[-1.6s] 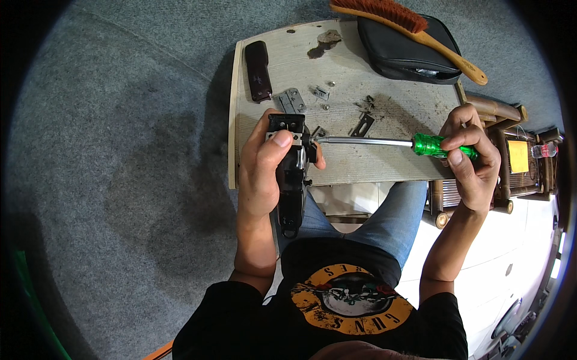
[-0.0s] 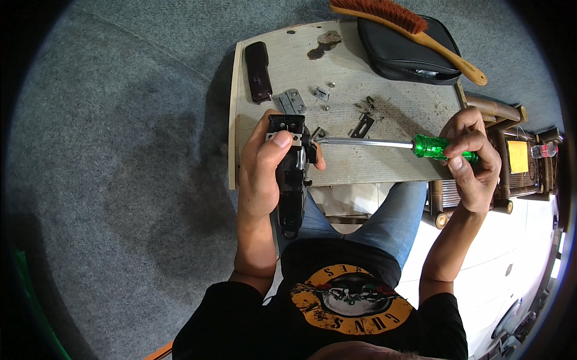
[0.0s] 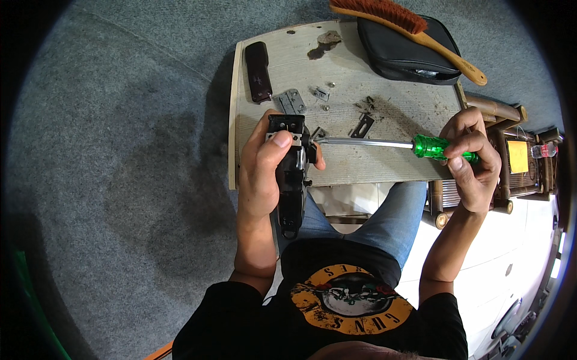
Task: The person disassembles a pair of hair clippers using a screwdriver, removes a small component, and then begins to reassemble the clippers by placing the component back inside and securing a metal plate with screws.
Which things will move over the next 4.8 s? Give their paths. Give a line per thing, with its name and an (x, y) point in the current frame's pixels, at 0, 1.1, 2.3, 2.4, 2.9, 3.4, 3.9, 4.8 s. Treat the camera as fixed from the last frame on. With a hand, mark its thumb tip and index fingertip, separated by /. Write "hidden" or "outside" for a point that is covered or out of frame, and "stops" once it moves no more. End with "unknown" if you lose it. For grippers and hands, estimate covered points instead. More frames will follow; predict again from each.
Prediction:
left hand: (283, 134)/(306, 127) (279, 130)/(301, 130) (276, 133)/(296, 131) stops
right hand: (445, 164)/(444, 151) (438, 174)/(441, 163) (454, 158)/(445, 123) (450, 158)/(452, 125) (454, 152)/(452, 118) (466, 170)/(453, 137) (465, 165)/(451, 134) (460, 164)/(453, 133)

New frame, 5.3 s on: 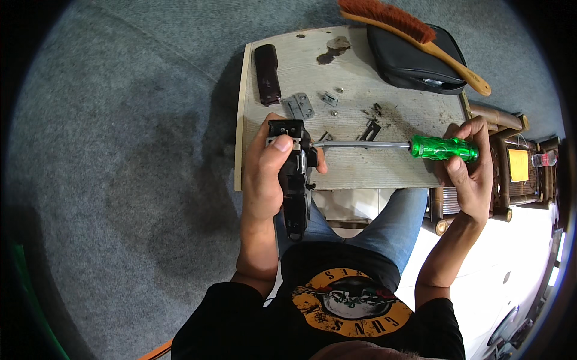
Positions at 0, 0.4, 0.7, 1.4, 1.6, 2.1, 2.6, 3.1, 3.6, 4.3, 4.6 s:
right hand: (464, 164)/(453, 135) (447, 173)/(454, 138) (457, 170)/(455, 128) (457, 166)/(458, 137) (464, 168)/(457, 142) (465, 167)/(457, 142) (468, 172)/(449, 139) (460, 175)/(458, 138) (459, 176)/(456, 141) (461, 178)/(459, 141) (457, 172)/(457, 139)

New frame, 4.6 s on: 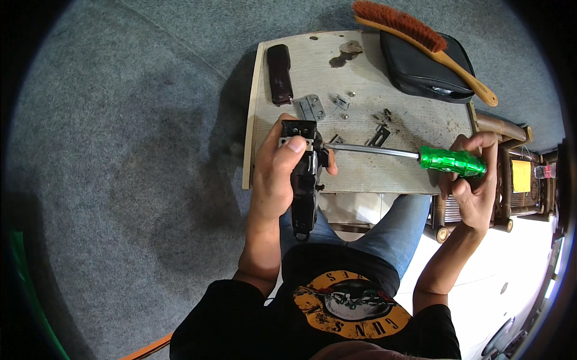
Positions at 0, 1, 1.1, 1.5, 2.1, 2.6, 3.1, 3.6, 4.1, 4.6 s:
left hand: (301, 137)/(316, 136) (303, 135)/(317, 136) (300, 133)/(314, 140) (305, 139)/(318, 137) (300, 134)/(319, 136) (302, 132)/(317, 139) (301, 132)/(317, 135) (295, 129)/(315, 133) stops
right hand: (463, 180)/(464, 148) (461, 181)/(458, 159) (463, 177)/(462, 147) (461, 176)/(462, 149) (458, 174)/(462, 146) (464, 187)/(464, 154) (458, 183)/(461, 148) (448, 175)/(456, 153) (447, 177)/(455, 153) (444, 180)/(459, 151)

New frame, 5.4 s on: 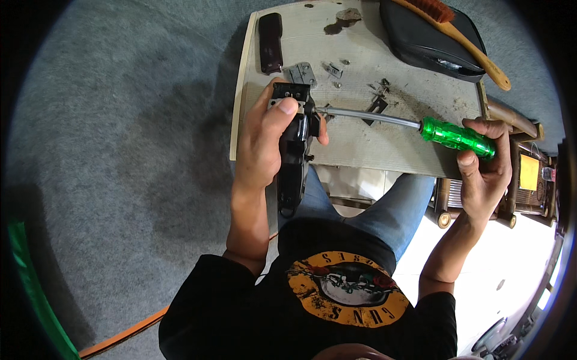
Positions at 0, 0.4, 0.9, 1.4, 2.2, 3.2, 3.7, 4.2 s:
black hair clippers: (294, 146) (290, 148) (292, 148) (295, 148) (295, 146) (296, 145) (289, 143) (255, 145)
green-handled screwdriver: (417, 125) (410, 126) (415, 126) (415, 128) (440, 112) (406, 72) stops
left hand: (289, 100)/(309, 103) (282, 102)/(302, 107) (287, 98)/(303, 107) (291, 100)/(313, 103) (280, 97)/(306, 106) (330, 140)/(316, 107) (320, 128)/(304, 109) (215, 85)/(269, 89)
right hand: (457, 158)/(467, 125) (452, 164)/(468, 121) (463, 154)/(464, 132) (464, 165)/(465, 140) (488, 141)/(481, 128) (436, 108)/(451, 103) (433, 109)/(450, 98) (432, 107)/(447, 92)

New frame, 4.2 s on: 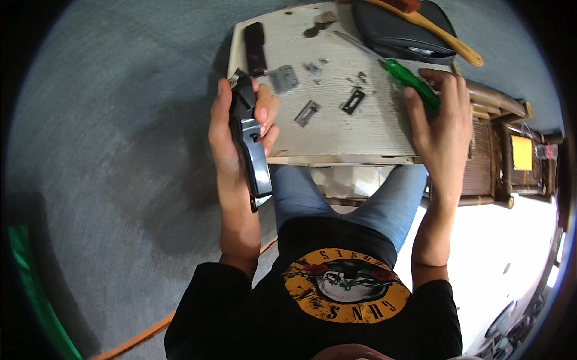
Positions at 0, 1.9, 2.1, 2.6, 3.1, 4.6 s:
black hair clippers: (249, 139) (265, 134) (275, 131) (271, 131) (247, 134) (272, 136)
left hand: (209, 86)/(259, 88) (226, 83)/(273, 80) (297, 94)/(279, 73) (308, 118)/(259, 88) (224, 83)/(247, 81) (256, 98)/(278, 82)
right hand: (413, 92)/(426, 77) (420, 93)/(431, 85) (418, 94)/(429, 86) (418, 93)/(428, 84) (414, 92)/(428, 82) (377, 93)/(378, 86)

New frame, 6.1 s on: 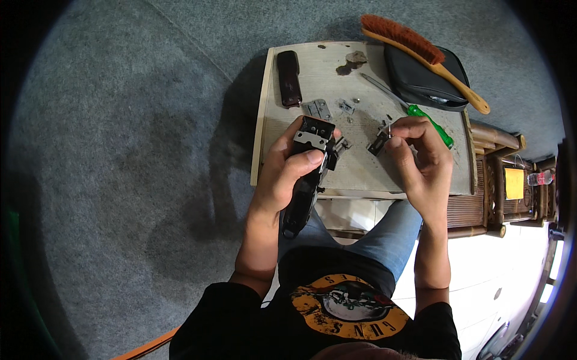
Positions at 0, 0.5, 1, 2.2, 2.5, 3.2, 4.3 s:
black hair clippers: (307, 174) (310, 171) (306, 172) (312, 171) (312, 171) (314, 173) (332, 186)
small metal wire spring: (389, 131) (386, 134) (385, 136) (337, 157) (337, 156) (369, 123) (366, 139)
left hand: (319, 156)/(331, 131) (338, 174)/(326, 139) (335, 162)/(309, 130) (323, 181)/(314, 125) (325, 178)/(313, 128) (344, 176)/(322, 130) (356, 211)/(348, 165)
right hand: (394, 141)/(395, 137) (393, 146)/(394, 141) (393, 146)/(393, 143) (342, 169)/(345, 154) (344, 167)/(346, 153) (375, 137)/(384, 105) (375, 148)/(369, 132)

